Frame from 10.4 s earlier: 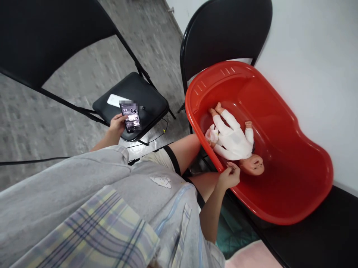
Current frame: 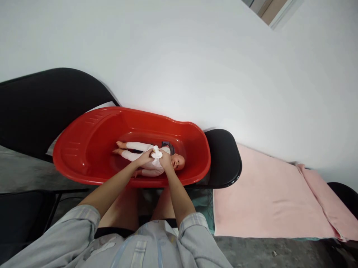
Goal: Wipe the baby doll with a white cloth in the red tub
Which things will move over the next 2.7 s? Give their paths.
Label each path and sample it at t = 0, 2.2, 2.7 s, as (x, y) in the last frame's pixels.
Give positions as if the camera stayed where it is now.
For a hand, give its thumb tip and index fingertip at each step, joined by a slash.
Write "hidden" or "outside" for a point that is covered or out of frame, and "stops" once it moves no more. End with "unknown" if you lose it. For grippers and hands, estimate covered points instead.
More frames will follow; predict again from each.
white cloth: (157, 153) (156, 157) (157, 172)
right hand: (159, 156)/(156, 152) (156, 159)/(153, 152) (156, 176)/(158, 172)

